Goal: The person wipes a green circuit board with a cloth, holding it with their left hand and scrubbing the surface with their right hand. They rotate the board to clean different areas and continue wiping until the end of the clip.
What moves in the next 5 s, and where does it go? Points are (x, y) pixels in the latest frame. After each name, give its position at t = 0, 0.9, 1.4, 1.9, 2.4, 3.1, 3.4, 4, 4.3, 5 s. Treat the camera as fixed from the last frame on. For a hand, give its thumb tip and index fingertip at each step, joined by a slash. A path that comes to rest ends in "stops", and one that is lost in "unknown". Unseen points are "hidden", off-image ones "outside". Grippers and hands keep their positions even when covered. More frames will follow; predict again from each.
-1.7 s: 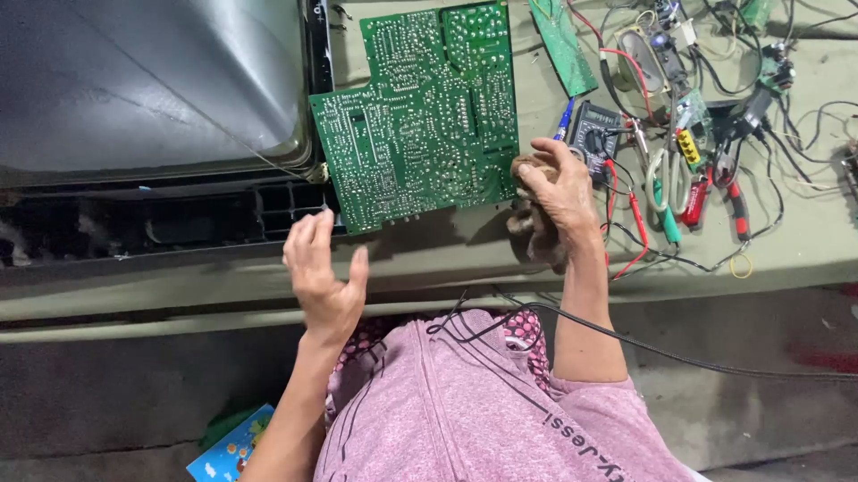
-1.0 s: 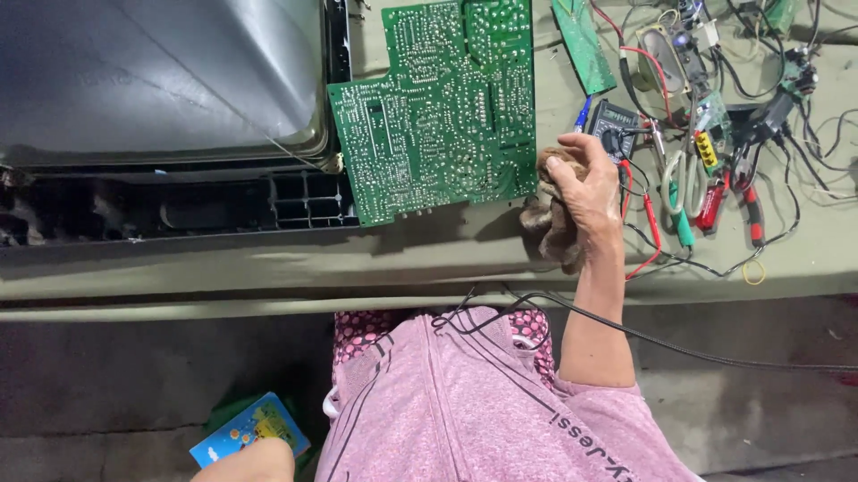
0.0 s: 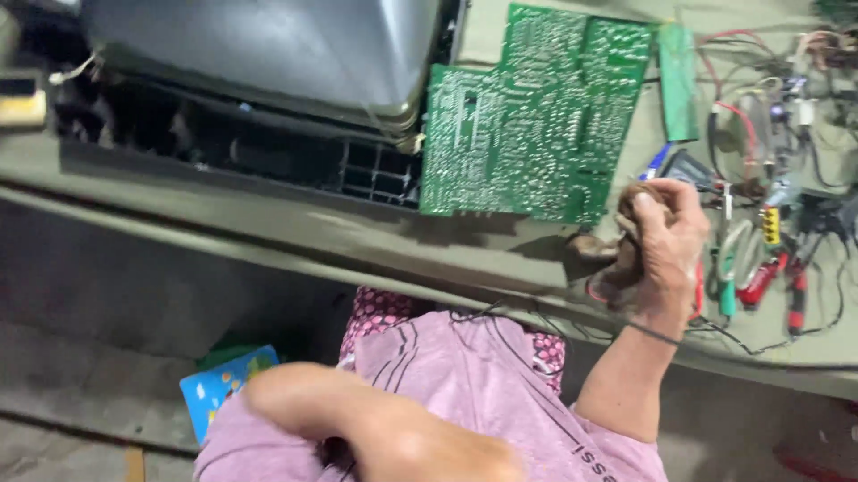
brown cloth rag: (622, 241) (522, 235) (419, 247) (414, 173) (370, 153) (379, 147) (385, 142) (375, 145) (385, 146) (369, 141)
left hand: (259, 459)/(307, 449) (507, 238)/(524, 209) (418, 207)/(415, 191) (463, 163)/(465, 137) (454, 141)/(463, 129) (459, 116)/(468, 121) (466, 113)/(474, 119) (458, 113)/(466, 122) (469, 140)/(481, 125) (450, 122)/(458, 125)
right hand: (640, 199)/(645, 189) (541, 256)/(533, 211) (655, 195)/(665, 173) (631, 195)/(624, 174) (624, 201)/(606, 184) (633, 195)/(608, 175) stops

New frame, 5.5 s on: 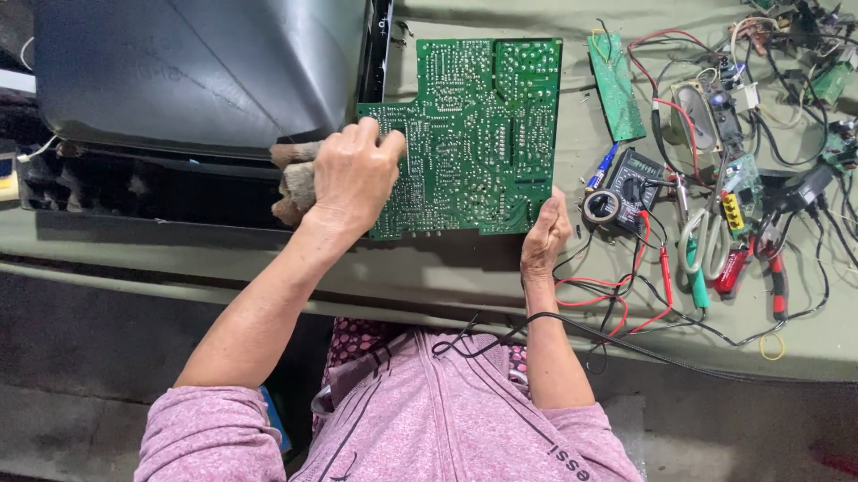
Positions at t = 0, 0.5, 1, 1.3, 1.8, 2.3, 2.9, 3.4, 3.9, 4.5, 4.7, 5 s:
brown cloth rag: (303, 178) (305, 178) (305, 163) (302, 158) (298, 160) (300, 159) (309, 177) (304, 180) (301, 180) (302, 176) (305, 174) (317, 186)
left hand: (383, 150)/(386, 154) (384, 153)/(388, 157) (384, 135)/(389, 139) (374, 129)/(383, 133) (376, 128)/(382, 130) (381, 137)/(387, 139) (389, 154)/(393, 158) (381, 160)/(386, 161) (385, 161)/(391, 144) (380, 161)/(386, 157) (382, 153)/(389, 158) (398, 165)/(405, 173)

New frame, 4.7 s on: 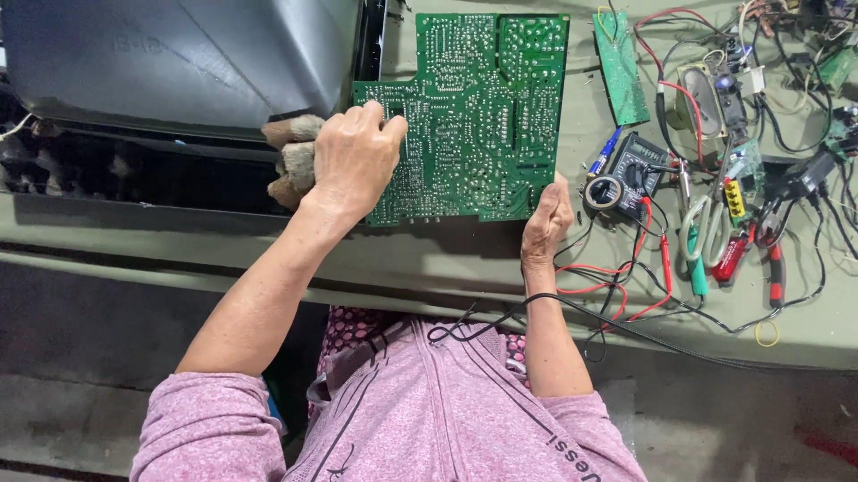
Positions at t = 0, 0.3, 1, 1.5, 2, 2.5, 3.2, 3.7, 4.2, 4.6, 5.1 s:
brown cloth rag: (299, 157) (311, 170) (338, 175) (320, 173) (307, 175) (313, 179) (318, 172) (358, 162) (340, 151) (353, 135) (358, 123)
left hand: (379, 135)/(388, 140) (397, 148)/(404, 156) (417, 160)/(422, 173) (411, 152)/(416, 162) (403, 156)/(407, 158) (404, 161)/(410, 163) (409, 154)/(412, 156) (453, 153)/(458, 152) (430, 126)/(435, 126) (438, 113)/(449, 110) (442, 94)/(448, 102)

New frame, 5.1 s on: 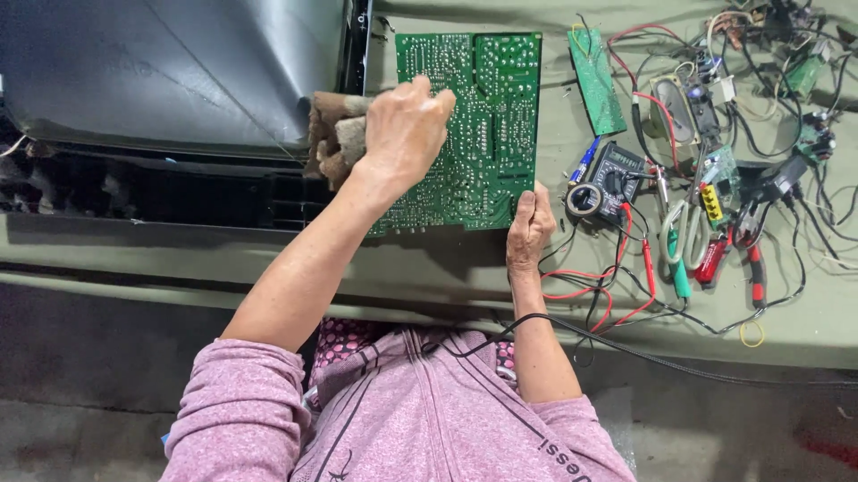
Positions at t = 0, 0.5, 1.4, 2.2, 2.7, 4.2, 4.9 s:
brown cloth rag: (343, 135) (360, 125) (356, 126) (279, 132) (292, 112) (281, 108) (278, 115)
left hand: (423, 107)/(429, 114) (399, 65)/(406, 60) (411, 80)/(413, 68) (381, 100)/(377, 84) (394, 71)/(393, 63) (385, 85)/(387, 81) (379, 93)/(381, 89)
right hand: (531, 194)/(523, 182) (530, 195)/(525, 181) (548, 70)/(529, 88) (535, 75)/(525, 75) (539, 81)/(523, 84) (536, 79)/(515, 94) (535, 77)/(515, 89)

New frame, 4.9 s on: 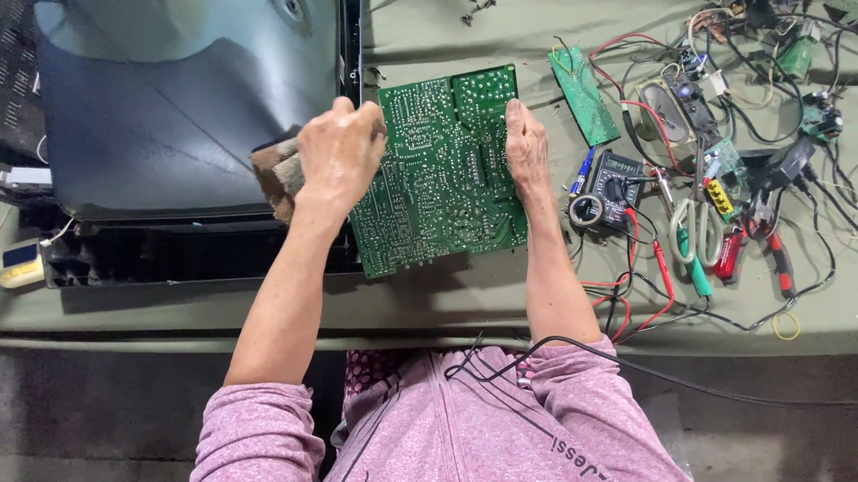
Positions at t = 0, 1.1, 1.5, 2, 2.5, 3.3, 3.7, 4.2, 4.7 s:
brown cloth rag: (286, 171) (284, 152) (281, 137) (280, 175) (304, 181) (381, 330) (400, 292) (411, 273) (439, 286)
left hand: (373, 139)/(374, 136) (377, 100)/(369, 91) (370, 79)/(361, 73) (376, 135)/(369, 125) (381, 145)/(385, 143) (416, 300)/(426, 280) (398, 244)/(403, 228) (413, 248)/(408, 237) (423, 261)/(422, 249)
right hand: (515, 103)/(500, 115) (514, 102)/(508, 132) (513, 102)/(509, 132) (512, 101)/(506, 108) (507, 102)/(509, 105) (491, 96)/(503, 100) (448, 188)/(440, 159) (420, 225)/(406, 230) (432, 274)/(431, 246)

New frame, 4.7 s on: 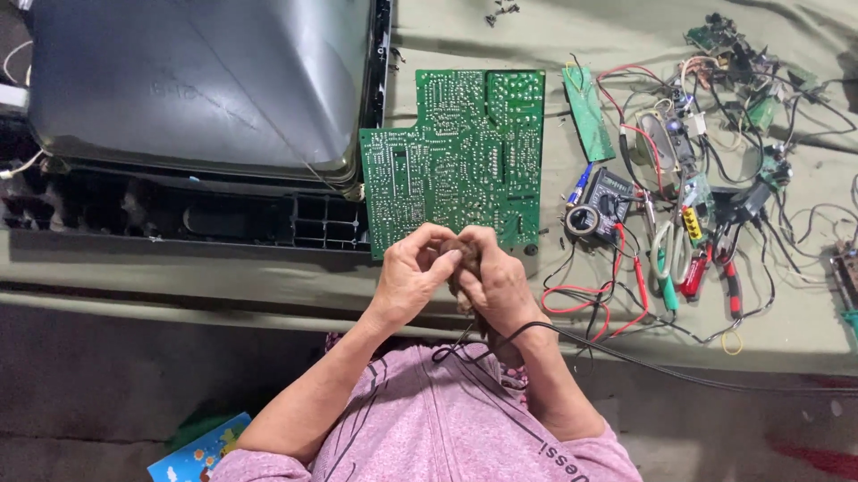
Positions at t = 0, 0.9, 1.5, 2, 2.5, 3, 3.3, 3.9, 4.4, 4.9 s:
brown cloth rag: (469, 281) (483, 317) (541, 250) (586, 224) (592, 223) (588, 223) (611, 233) (601, 234) (613, 253) (599, 255)
left hand: (457, 255)/(458, 243) (459, 280)/(464, 273) (421, 273)/(426, 269) (412, 273)/(417, 266) (420, 266)/(427, 269) (426, 261)/(434, 272) (429, 259)/(438, 272) (433, 257)/(442, 269) stops
right hand: (460, 269)/(464, 241) (456, 295)/(462, 261) (518, 232)/(521, 211) (515, 163)/(519, 151) (512, 157)/(521, 152) (504, 166)/(513, 166) (533, 170)/(545, 173) (519, 177)/(532, 176) (538, 191)/(548, 189) (523, 195)/(533, 193)

